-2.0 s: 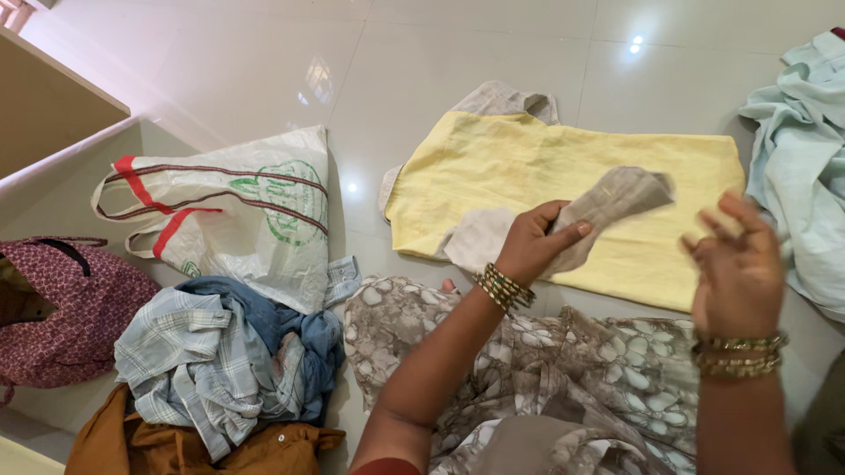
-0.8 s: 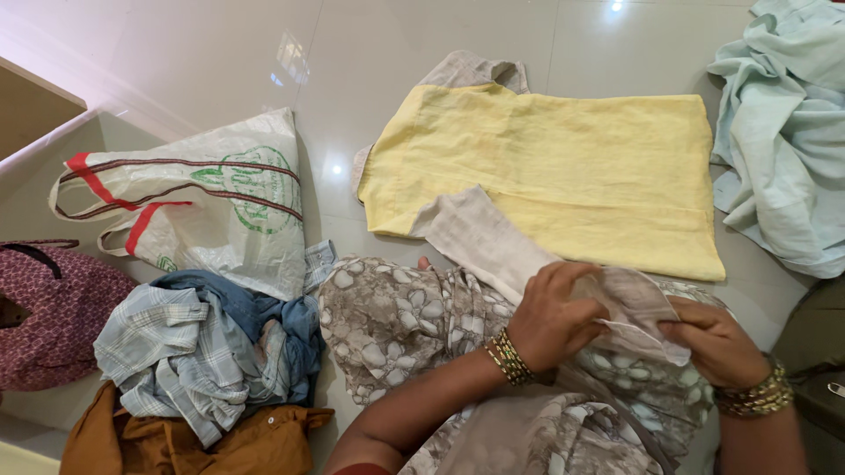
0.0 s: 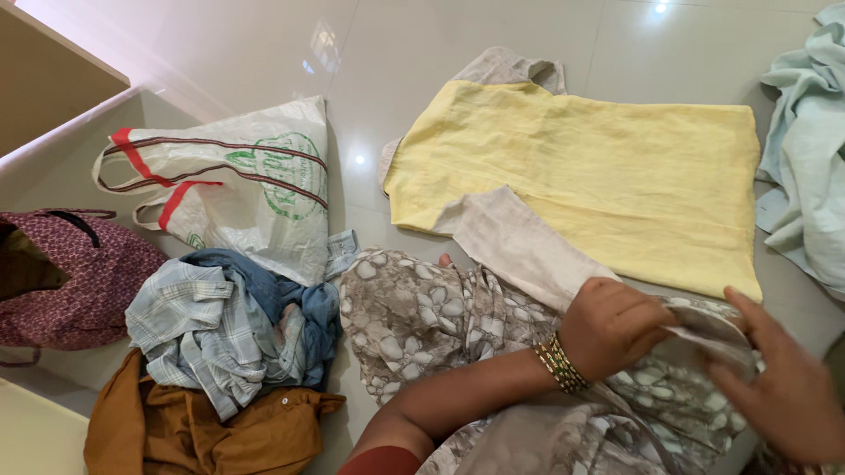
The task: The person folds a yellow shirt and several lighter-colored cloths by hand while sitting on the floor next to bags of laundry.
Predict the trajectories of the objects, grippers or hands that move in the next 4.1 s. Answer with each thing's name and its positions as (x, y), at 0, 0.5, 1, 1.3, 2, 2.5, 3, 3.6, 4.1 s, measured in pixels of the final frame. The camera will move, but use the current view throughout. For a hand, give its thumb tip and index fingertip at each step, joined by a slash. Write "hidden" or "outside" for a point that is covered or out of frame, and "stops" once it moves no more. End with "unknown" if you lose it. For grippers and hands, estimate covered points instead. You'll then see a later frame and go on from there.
yellow shirt with beige sleeves: (576, 187) (566, 173) (569, 184) (561, 187) (559, 178) stops
left hand: (673, 330)/(665, 316) (537, 295)/(533, 277) (480, 201)/(473, 190) (443, 192)/(426, 197) (445, 196)/(419, 191) (429, 202)/(409, 207) (443, 199)/(443, 192) (447, 211)/(445, 201) (457, 217)/(461, 216)
right hand: (702, 361)/(730, 291) (685, 60)/(676, 59) (756, 197)/(747, 195) (701, 255)/(699, 241) (696, 237)/(714, 233) (681, 248)/(718, 241) (700, 240)/(724, 244) (712, 243)/(711, 241) (702, 231)/(710, 227)

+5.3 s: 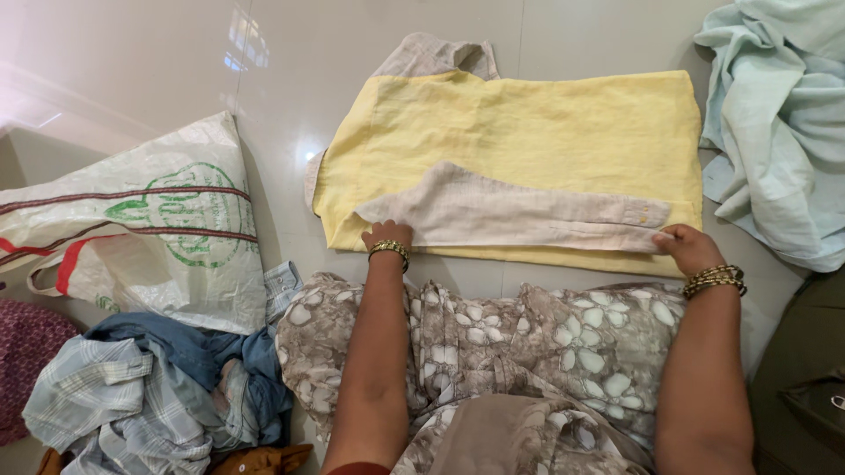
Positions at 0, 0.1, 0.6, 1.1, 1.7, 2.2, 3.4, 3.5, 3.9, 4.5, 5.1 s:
left hand: (404, 237)/(407, 233) (401, 243)/(404, 236) (412, 189)/(401, 184) (407, 199)/(394, 204) (351, 190)/(343, 190) (353, 223)/(348, 222) (469, 215)/(456, 188) (448, 205)/(428, 182) (483, 208)/(469, 182) (484, 216)/(468, 184) (540, 233)/(541, 203)
right hand: (646, 239)/(654, 237) (644, 235)/(655, 232) (625, 221)/(675, 224) (640, 215)/(665, 226) (608, 223)/(644, 203) (542, 257)/(551, 236) (482, 221)/(492, 194) (501, 216)/(519, 189) (479, 222)/(491, 194) (541, 220)/(562, 194) (546, 225)/(561, 200)

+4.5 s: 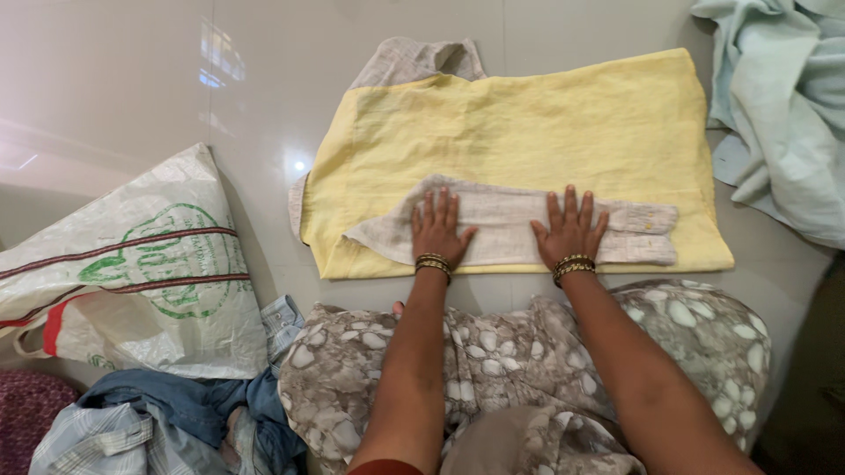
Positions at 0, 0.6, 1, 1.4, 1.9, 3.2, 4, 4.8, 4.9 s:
yellow shirt with beige sleeves: (511, 172) (511, 172) (511, 172) (511, 172) (511, 172) (496, 194) stops
left hand: (475, 226)/(455, 193) (535, 236)/(532, 204) (484, 230)/(459, 205) (516, 239)/(514, 209) (439, 209)/(419, 183) (347, 236)/(349, 235) (403, 241)/(402, 233) (499, 355)/(473, 352) (504, 350)/(481, 349)
right hand: (534, 221)/(553, 191) (540, 226)/(553, 198) (565, 214)/(591, 194) (524, 226)/(528, 203) (513, 221)/(527, 195) (500, 276)/(469, 243) (492, 284)/(465, 248) (492, 265)/(486, 249) (501, 248)/(497, 237)

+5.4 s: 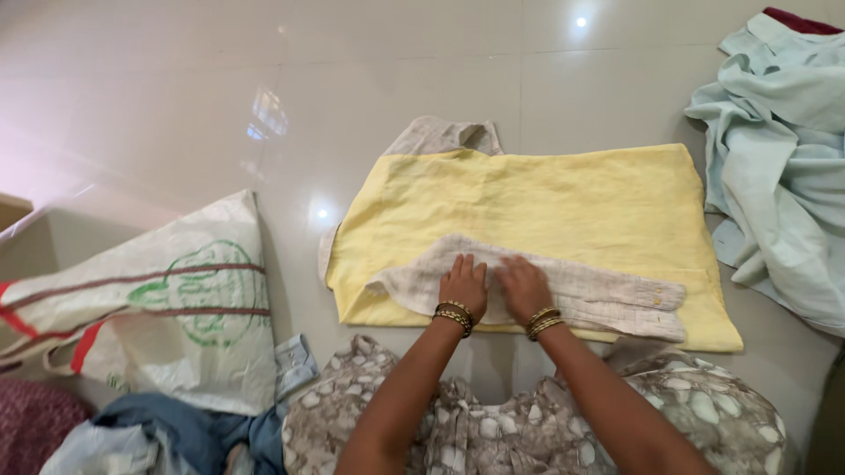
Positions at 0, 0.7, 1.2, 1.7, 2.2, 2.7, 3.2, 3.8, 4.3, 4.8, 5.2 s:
yellow shirt with beige sleeves: (523, 243) (523, 243) (526, 234) (529, 228) (536, 223) stops
left hand: (488, 286)/(483, 267) (480, 223)/(466, 206) (478, 156)/(494, 147) (397, 86)/(390, 85) (468, 223)/(463, 212) (540, 238)/(525, 212) (564, 233)/(554, 204) (560, 233)/(547, 204) (554, 207)/(534, 178) (565, 203)/(554, 175) (559, 196)/(553, 166)
right hand: (499, 282)/(496, 268) (567, 267)/(576, 248) (540, 252)/(535, 240) (543, 251)/(539, 241) (546, 248)/(549, 232) (549, 236)/(557, 213) (603, 220)/(617, 202) (637, 216)/(672, 199) (603, 203)/(630, 178) (575, 195)/(585, 171) (582, 181)/(595, 159)

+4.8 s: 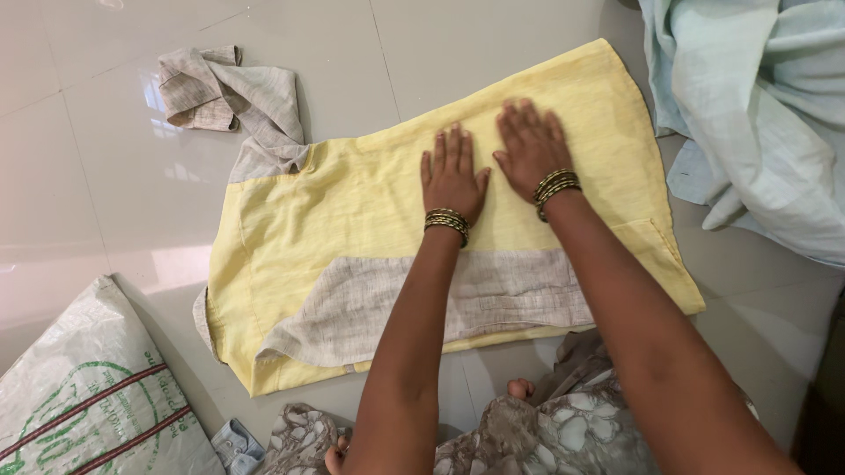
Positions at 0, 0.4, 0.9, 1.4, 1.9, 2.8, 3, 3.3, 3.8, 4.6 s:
yellow shirt with beige sleeves: (444, 230) (444, 230) (444, 230) (444, 230) (428, 222) (427, 228) stops
left hand: (486, 168)/(464, 131) (478, 159)/(460, 120) (477, 165)/(453, 130) (424, 183)/(395, 148) (351, 189)/(343, 176) (335, 193)/(338, 182) (336, 193)/(340, 177) (328, 197)/(312, 176) (308, 206)/(284, 181) (301, 241)/(273, 216)
right hand: (497, 151)/(503, 112) (501, 129)/(512, 90) (544, 114)/(582, 77) (454, 183)/(454, 148) (385, 208)/(380, 184) (393, 212)/(392, 193) (362, 196)/(358, 186) (353, 184)/(353, 156) (333, 195)/(329, 173) (311, 254)/(299, 223)

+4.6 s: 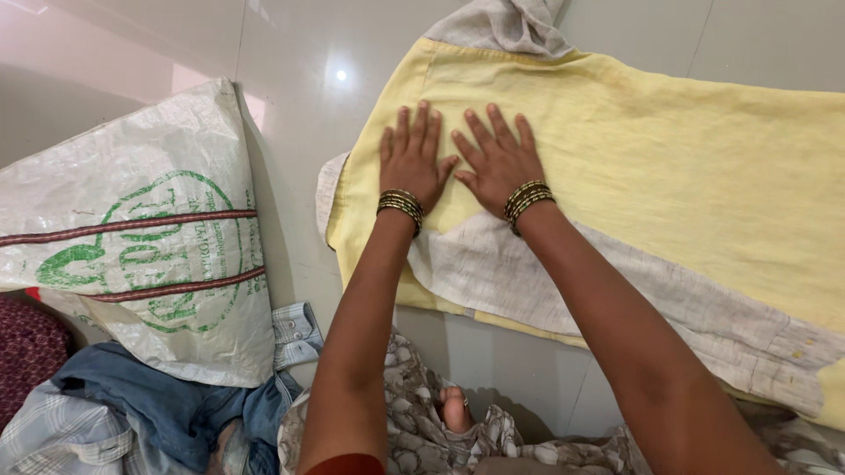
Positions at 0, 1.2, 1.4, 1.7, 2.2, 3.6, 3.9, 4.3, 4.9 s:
left hand: (454, 154)/(435, 110) (500, 119)/(483, 77) (492, 124)/(465, 86) (595, 162)/(596, 117) (603, 173)/(601, 125) (652, 179)/(651, 129) (670, 192)/(668, 143) (701, 235)/(712, 183) (738, 240)/(760, 197)
right hand: (458, 173)/(459, 132) (552, 120)/(579, 71) (619, 124)/(656, 79) (612, 168)/(632, 129) (701, 185)/(749, 145) (804, 144)/outside (803, 204)/outside (724, 238)/(777, 200) (755, 219)/(779, 183)

